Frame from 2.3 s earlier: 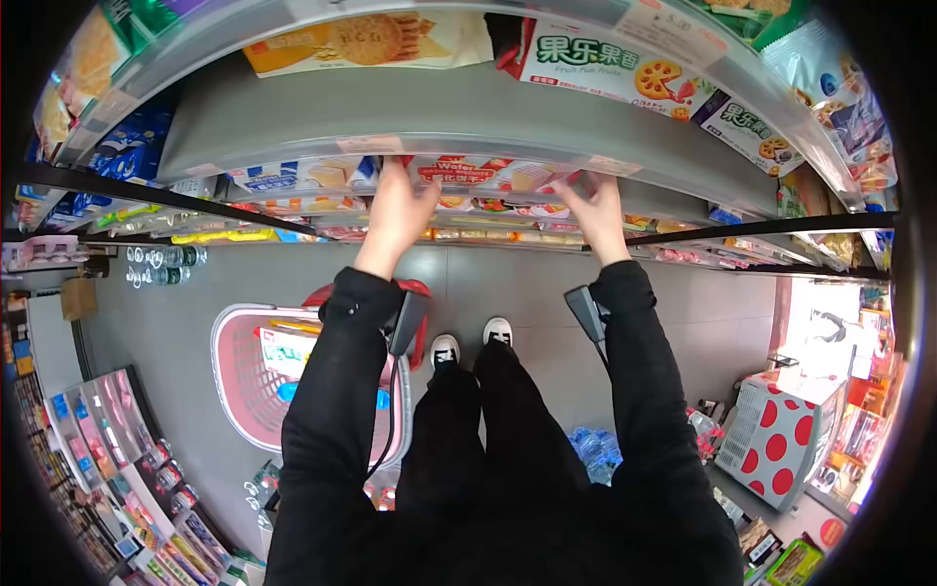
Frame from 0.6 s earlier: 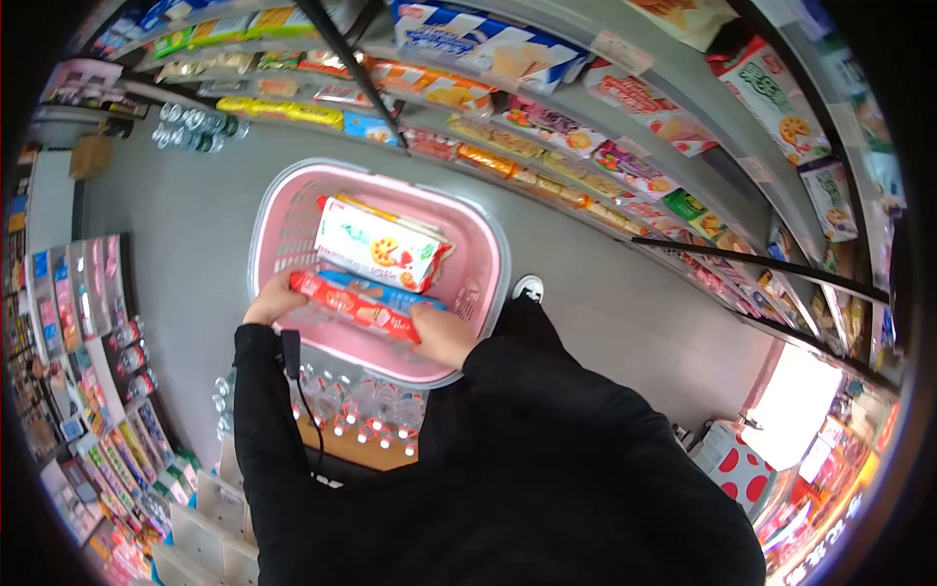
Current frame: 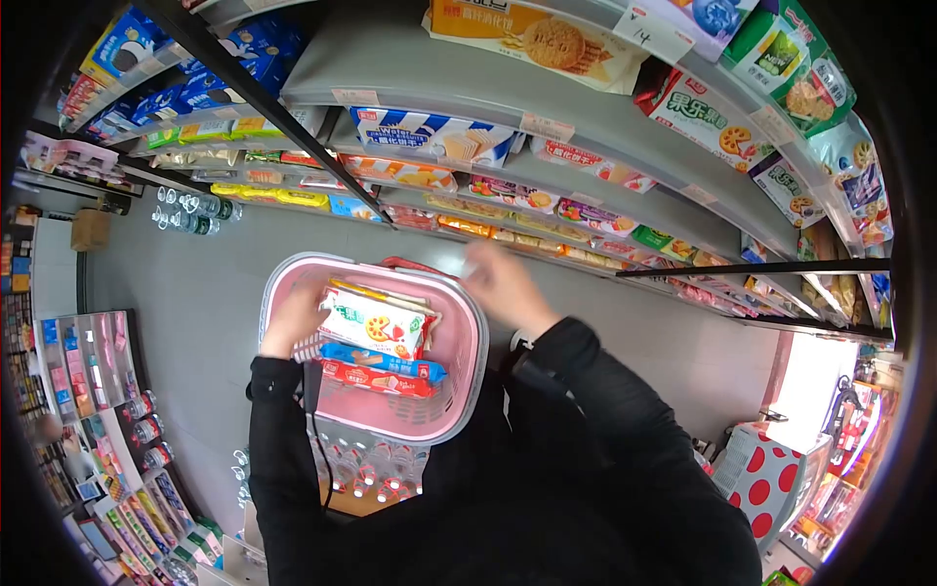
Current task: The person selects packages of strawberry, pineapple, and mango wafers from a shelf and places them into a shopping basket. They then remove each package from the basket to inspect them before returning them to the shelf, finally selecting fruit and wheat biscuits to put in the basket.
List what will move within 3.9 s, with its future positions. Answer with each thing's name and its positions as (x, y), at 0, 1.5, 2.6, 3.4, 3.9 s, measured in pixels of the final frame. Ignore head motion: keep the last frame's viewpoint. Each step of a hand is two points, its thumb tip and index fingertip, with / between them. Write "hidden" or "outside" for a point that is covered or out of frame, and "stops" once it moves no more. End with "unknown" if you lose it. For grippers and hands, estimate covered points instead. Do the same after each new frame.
blue and white wafer pack: (433, 139) (401, 301) (375, 315) stops
left hand: (327, 310)/(327, 282) (306, 320)/(285, 291) (326, 306)/(305, 285) (634, 289)/(631, 264) (666, 241)/(660, 228)
right hand: (463, 285)/(469, 256) (498, 311)/(491, 271) (430, 348)/(431, 310) (663, 305)/(667, 292) (688, 246)/(693, 239)

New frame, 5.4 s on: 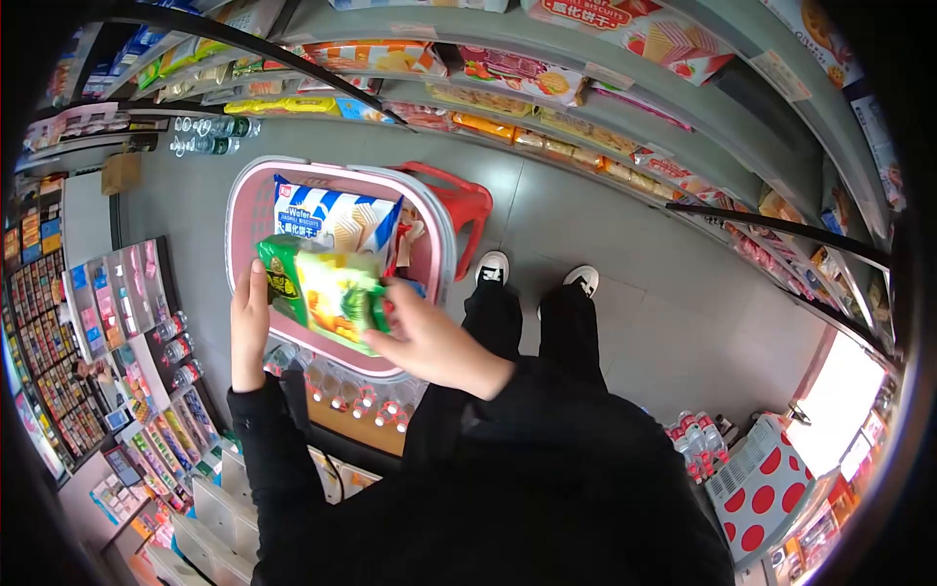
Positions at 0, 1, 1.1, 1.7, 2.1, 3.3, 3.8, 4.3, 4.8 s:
green pineapple pastry pack: (325, 293) (320, 267) stops
pink strawberry biscuit pack: (641, 107) hidden hidden hidden (665, 137) (310, 218) (304, 205) stops
pink strawberry biscuit pack: (520, 76) (520, 76) (520, 76) (520, 76) (520, 76) (520, 76) (520, 76) (524, 82) (541, 85)
left hand: (259, 267)/(274, 265) (471, 166)/(474, 134) (594, 151)/(595, 125) (621, 77)/(624, 79) (628, 97)/(631, 100) (256, 229)/(258, 207) (345, 154)/(347, 116) (493, 59)/(488, 46) (498, 65)/(499, 54)
right hand: (366, 338)/(378, 294) (655, 187)/(666, 175) (676, 165)/(684, 156) (691, 122)/(690, 116) (707, 138)/(704, 130) (341, 248)/(349, 238) (517, 187)/(538, 146) (559, 89)/(572, 78) (592, 89)/(600, 78)

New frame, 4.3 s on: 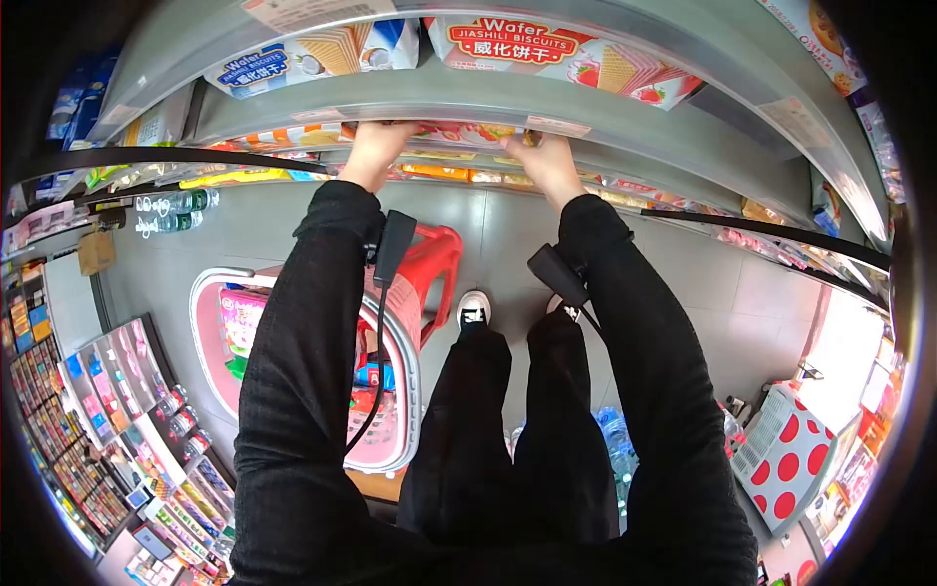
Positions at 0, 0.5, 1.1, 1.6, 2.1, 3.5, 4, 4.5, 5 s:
pink strawberry biscuit pack: (463, 133) (481, 138) (504, 342) (330, 426) (367, 396) (366, 385) stops
orange mango wafer pack: (290, 138) (290, 138) (290, 138) (290, 138) (290, 138) (346, 149) (337, 236) (273, 401) (269, 422)
left hand: (419, 121)/(412, 105) (424, 131)/(424, 114) (396, 360)/(390, 308) (341, 479)/(310, 443) (370, 450)/(337, 410) (274, 186)/(250, 146) (245, 281)/(246, 237) (214, 380)/(225, 366) (236, 408)/(234, 390)
right hand: (502, 140)/(516, 120) (540, 139)/(548, 120) (600, 366)/(599, 311) (321, 409)/(282, 397) (340, 368)/(329, 359) (391, 172)/(390, 137) (488, 267)/(500, 192) (314, 419)/(312, 391) (311, 463)/(305, 434)

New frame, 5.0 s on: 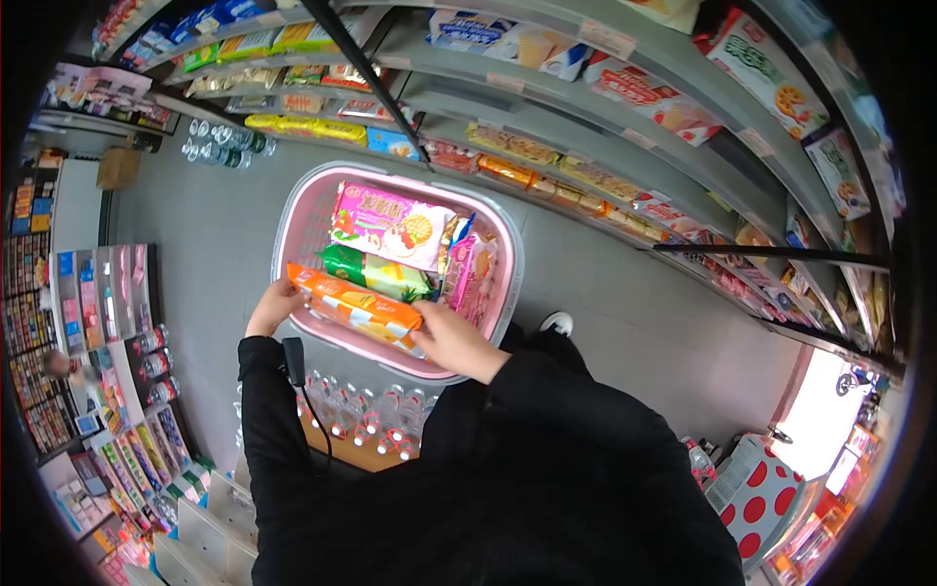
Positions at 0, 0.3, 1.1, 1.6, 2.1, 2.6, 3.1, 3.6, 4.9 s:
pink strawberry biscuit pack: (471, 275) (471, 275) (471, 275) (471, 275) (463, 283) (469, 279) (454, 288) (358, 246) (644, 426)
left hand: (307, 298)/(308, 281) (304, 295)/(306, 275) (337, 379)/(332, 346) (290, 357)/(298, 332) (416, 315)/(422, 290) (469, 311)/(451, 286) (421, 331)/(425, 303) (262, 370)/(295, 295) (726, 453)/(729, 427)
right hand: (413, 335)/(413, 308) (404, 350)/(406, 329) (500, 430)/(494, 413) (404, 410)/(405, 393) (441, 334)/(459, 313) (449, 355)/(457, 338) (469, 386)/(478, 365) (363, 454)/(381, 368) (738, 452)/(732, 407)

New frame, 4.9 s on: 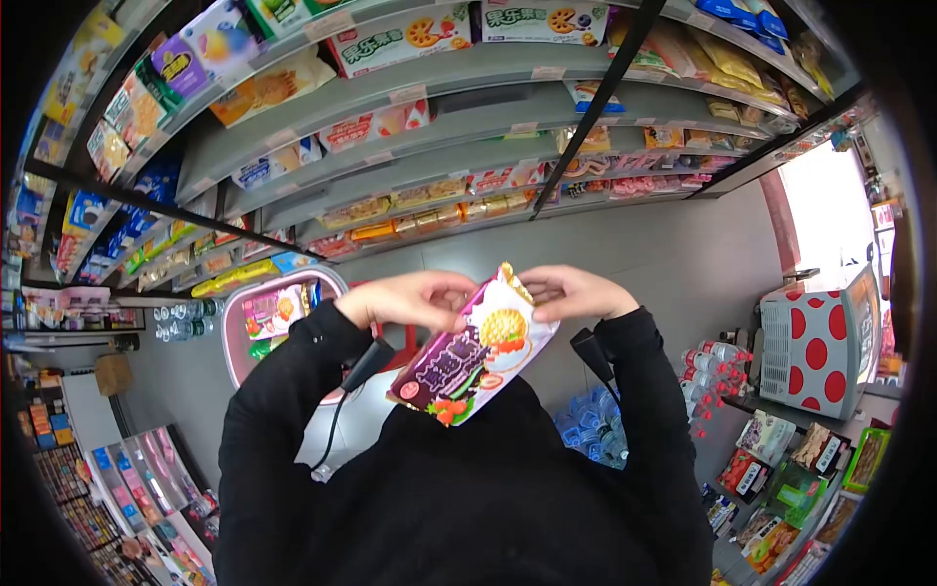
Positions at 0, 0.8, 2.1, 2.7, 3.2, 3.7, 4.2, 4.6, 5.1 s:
pink strawberry biscuit pack: (473, 352) (514, 274) (511, 258) (507, 263) (498, 267) (513, 249) (477, 271) (459, 273) (452, 271)
left hand: (468, 325)/(490, 303) (393, 216)/(438, 218) (484, 234)/(481, 232) (478, 241)/(476, 239) (470, 250)/(471, 249) (470, 229)/(471, 224) (433, 263)/(434, 259) (413, 270)/(413, 266) (406, 267)/(408, 265)
right hand: (533, 319)/(510, 285) (582, 247)/(571, 233) (556, 234)/(551, 229) (549, 239)/(546, 236) (539, 240)/(535, 242) (551, 225)/(549, 218) (503, 243)/(500, 239) (475, 248)/(473, 245) (465, 246)/(464, 243)

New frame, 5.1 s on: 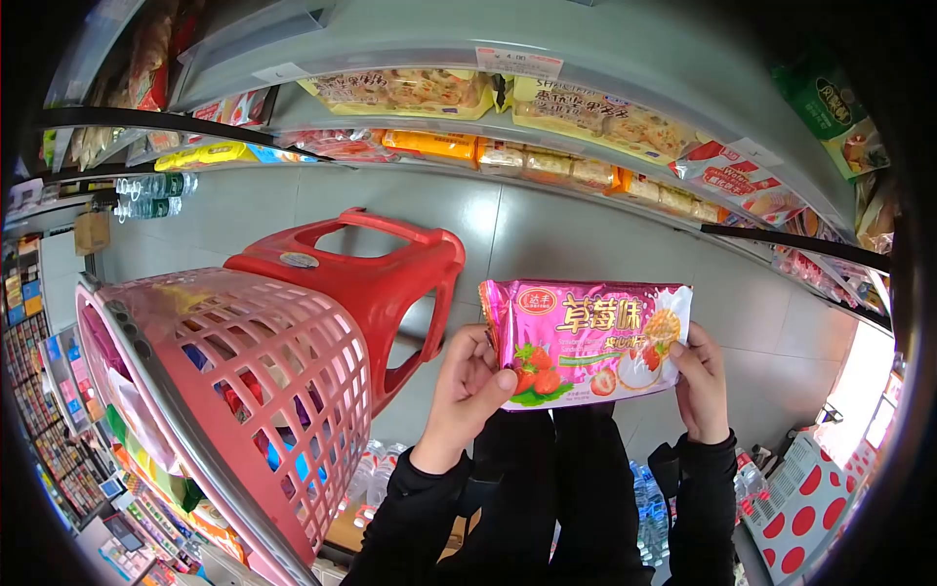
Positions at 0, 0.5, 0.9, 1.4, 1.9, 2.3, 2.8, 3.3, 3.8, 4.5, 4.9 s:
pink strawberry biscuit pack: (589, 343) (600, 326) (588, 338) (564, 350) (563, 354) (618, 361) (688, 364) (588, 387) (713, 584) hidden hidden
left hand: (512, 375)/(507, 329) (510, 368)/(503, 306) (506, 376)/(501, 321) (476, 394)/(475, 344) (487, 401)/(468, 349) (545, 395)/(531, 347) (620, 399)/(604, 341) (478, 454)/(459, 396) outside unknown
right hand: (675, 347)/(662, 322) (697, 336)/(685, 309) (678, 345)/(669, 319) (657, 357)/(645, 329) (657, 361)/(648, 335) (692, 366)/(685, 344) (747, 388)/(737, 364) (688, 383)/(672, 356) (809, 522)/(803, 494) unknown

